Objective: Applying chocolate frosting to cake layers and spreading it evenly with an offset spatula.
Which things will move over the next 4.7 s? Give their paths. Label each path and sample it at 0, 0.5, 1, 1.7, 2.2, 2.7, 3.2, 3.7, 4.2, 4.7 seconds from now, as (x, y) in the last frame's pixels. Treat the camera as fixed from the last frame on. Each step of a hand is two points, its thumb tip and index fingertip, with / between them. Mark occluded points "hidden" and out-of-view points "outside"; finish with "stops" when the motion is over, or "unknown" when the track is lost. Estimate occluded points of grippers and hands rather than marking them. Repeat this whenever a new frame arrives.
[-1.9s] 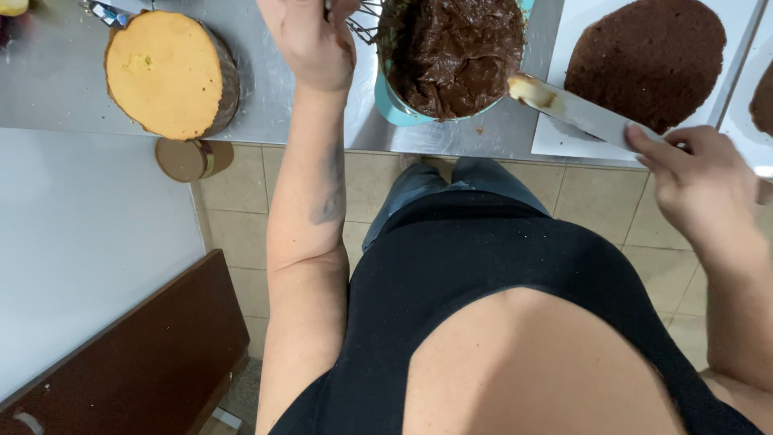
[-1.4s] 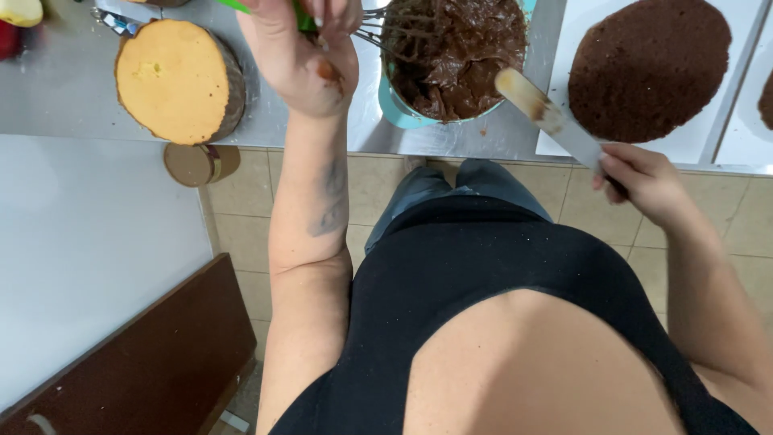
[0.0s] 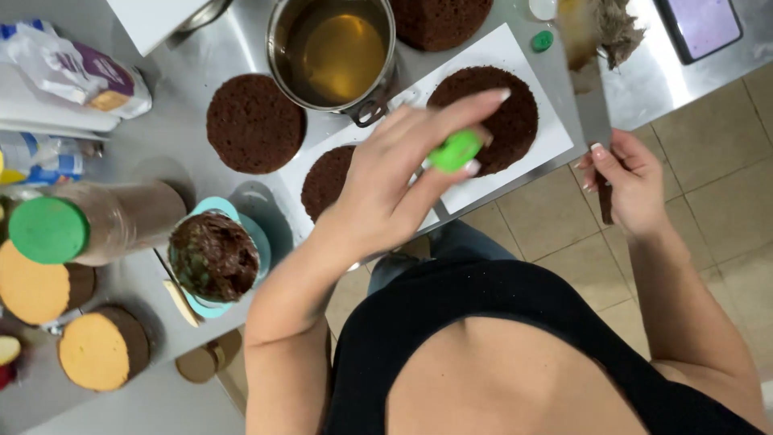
metal icing spatula with wooden handle: (592, 106) (720, 70) (739, 79) (710, 69) (611, 67) (365, 155) (202, 210) (213, 163) (100, 194) hidden
wire whisk with green handle: (452, 147) (541, 2) (585, 35) (563, 28) (652, 59) hidden hidden hidden hidden hidden
serrated knife with cream handle: (172, 282) (172, 282) (172, 282) (172, 282) (172, 282) (172, 282) (172, 282) (172, 282) (172, 282) (112, 188)
cut yellow apple: (7, 350) (7, 350) (7, 350) (7, 350) (7, 350) hidden hidden hidden hidden (31, 307)
left hand: (475, 167)/(490, 99) (575, 38)/(613, 5) (612, 84)/(647, 62) (561, 104)/(595, 65) (468, 158)/(488, 134) (328, 268)/(330, 252) (242, 339)/(231, 326) (171, 354)/(161, 341) (83, 349)/(73, 343) (41, 308)/outside
right hand: (600, 152)/(592, 132) (698, 126)/(693, 114) (711, 132)/(713, 121) (687, 126)/(685, 112) (612, 129)/(608, 114) (419, 179)/(406, 159) (264, 232)/(246, 203) (246, 148)/(212, 141) (156, 243)/(139, 238) (159, 203)/(119, 176)

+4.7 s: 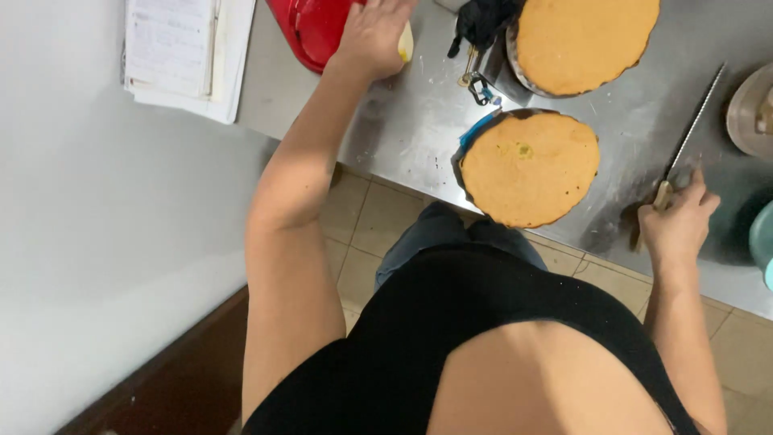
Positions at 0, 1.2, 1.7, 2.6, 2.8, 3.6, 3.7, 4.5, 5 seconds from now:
serrated knife with cream handle: (676, 160) (451, 102) (449, 102) (437, 93) (436, 104) (426, 128) (423, 132) (631, 187) (654, 192)
cut yellow apple: (402, 43) (406, 51) (409, 53) (416, 53) (419, 52) (411, 47) (406, 40) (406, 59) (492, 117)
pale apple slice: hidden hidden hidden hidden hidden (428, 64) (428, 64) (445, 76) (496, 134)
left hand: (394, 51)/outside (429, 87)/(402, 27) (430, 89)/(402, 30) (429, 90)/(404, 42) (428, 89)/(406, 42) (420, 66)/(396, 31) (414, 60)/(390, 20) (438, 84)/(442, 67) (478, 151)/(488, 118)
right hand: (656, 209)/(702, 170) (461, 135)/(472, 111) (456, 134)/(470, 137) (435, 119)/(447, 121) (432, 138)/(445, 142) (417, 166)/(425, 167) (415, 173)/(423, 175) (595, 215)/(608, 218) (605, 225)/(634, 208)

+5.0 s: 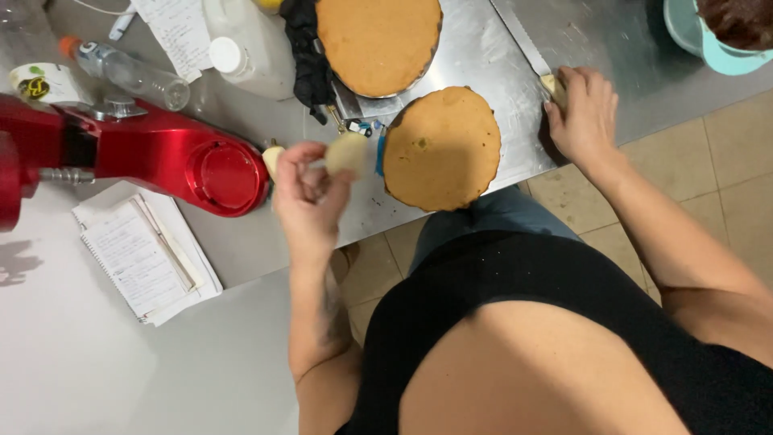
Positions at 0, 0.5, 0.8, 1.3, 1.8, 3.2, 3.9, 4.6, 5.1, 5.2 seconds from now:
teal bowl of chocolate frosting: (728, 27) (728, 27) (728, 27) (728, 27) (728, 27) (728, 27) (728, 27) (761, 106) (771, 111) (769, 113)
serrated knife with cream handle: (539, 65) (544, 142) stops
pale apple slice: (347, 153) hidden hidden hidden hidden (546, 128) (598, 151) stops
left hand: (347, 177)/(322, 153) outside outside outside outside (558, 136)/(556, 127) (692, 196)/(651, 165) (704, 143)/(676, 106) (735, 128)/(723, 83) (732, 122)/(732, 78)
right hand: (553, 105)/(563, 69) (608, 141)/(623, 108) (632, 155)/(648, 125) (653, 167)/(662, 138) (661, 180)/(671, 153) outside outside outside outside outside

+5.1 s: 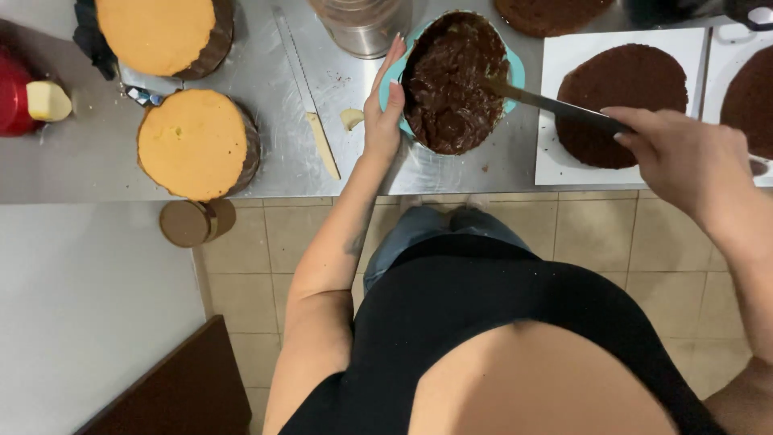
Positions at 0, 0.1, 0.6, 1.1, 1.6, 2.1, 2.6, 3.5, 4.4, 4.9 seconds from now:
metal icing spatula with wooden handle: (610, 124) (596, 99) (513, 36) (566, 22) (559, 33) (580, 34) (572, 25) (537, 158) (515, 196) (580, 156)
teal bowl of chocolate frosting: (454, 82) (457, 86) (454, 88) (461, 88) (457, 89) (459, 90) (464, 92) (466, 107) stops
left hand: (398, 83)/(404, 47) (395, 77)/(410, 43) (402, 56)/(419, 30) (416, 70)/(428, 40) (409, 67)/(419, 39) (418, 76)/(424, 46) (422, 78)/(427, 48) (429, 97)/(430, 66) (413, 115)/(420, 75) (405, 115)/(415, 76)
right hand: (637, 130)/(623, 105) (647, 95)/(617, 84) (579, 47)/(512, 9) (616, 25)/(606, 11) (596, 54)/(553, 20) (626, 40)/(595, 9) (580, 32)/(538, 7) (572, 167)/(562, 154) (532, 204)/(512, 193) (624, 172)/(601, 150)

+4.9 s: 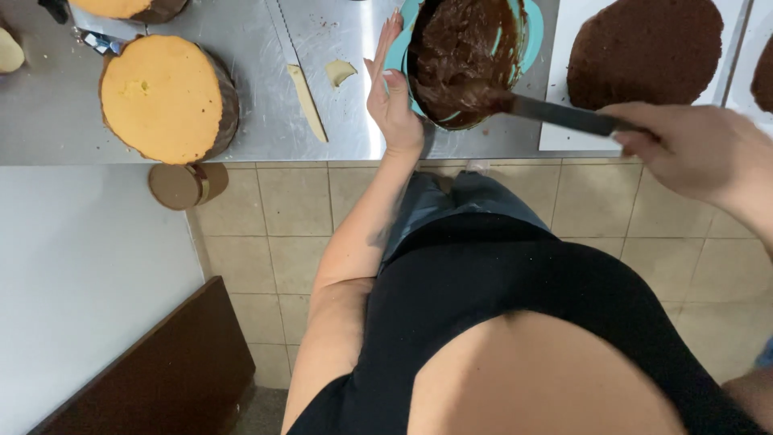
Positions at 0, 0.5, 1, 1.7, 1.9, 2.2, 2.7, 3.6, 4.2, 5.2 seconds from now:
metal icing spatula with wooden handle: (592, 122) (515, 152) (544, 71) (504, 107) (550, 147) (562, 68) (574, 69) (520, 65) (537, 76) (511, 78)
teal bowl of chocolate frosting: (466, 58) (461, 57) (471, 61) (469, 60) (466, 63) (470, 65) (453, 67) (450, 71) (442, 71) (437, 77)
left hand: (392, 73)/(403, 24) (385, 55)/(402, 12) (405, 66)/(420, 26) (416, 66)/(429, 26) (407, 64)/(419, 28) (405, 65)/(419, 30) (369, 49)/(395, 17) (372, 48)/(400, 21) (360, 51)/(389, 25) (353, 56)/(387, 30)
right hand: (637, 138)/(614, 112) (547, 183)/(514, 140) (564, 85)/(542, 57) (531, 141)/(515, 107) (576, 166)/(544, 124) (583, 67)/(562, 48) (609, 88)/(568, 49) (531, 84)/(512, 52) (556, 95)/(518, 43) (521, 100)/(478, 59)

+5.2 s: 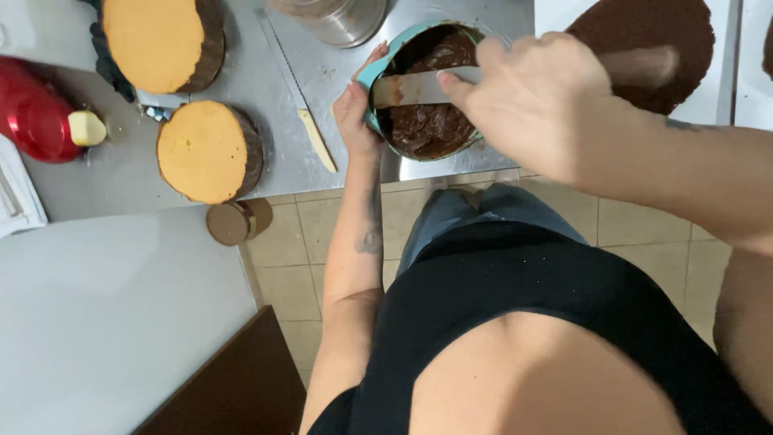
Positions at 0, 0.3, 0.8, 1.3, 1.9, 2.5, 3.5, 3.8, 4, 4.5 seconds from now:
metal icing spatula with wooden handle: (489, 81) (528, 102) (546, 91) (540, 76) (526, 68) (500, 126) (526, 120) (590, 139) (649, 107) (563, 163)
teal bowl of chocolate frosting: (431, 89) (433, 90) (435, 86) (432, 68) (437, 70) (443, 68) (434, 64) (431, 66) (436, 63) (459, 62)
left hand: (352, 81)/(382, 54) (350, 79)/(381, 53) (353, 76)/(375, 49) (344, 99)/(363, 65) (347, 117)/(367, 86) (382, 84)/(377, 59) (358, 83)/(361, 54) (354, 89)/(361, 57) (361, 96)/(366, 65) (391, 99)/(395, 102)
right hand: (500, 99)/(457, 69) (564, 105)/(508, 82) (582, 90)/(540, 78) (584, 106)/(566, 81) (569, 88)/(545, 76) (527, 161)/(508, 130) (547, 135)/(542, 147) (614, 146)/(614, 163) (676, 120)/(661, 118) (594, 170)/(583, 184)

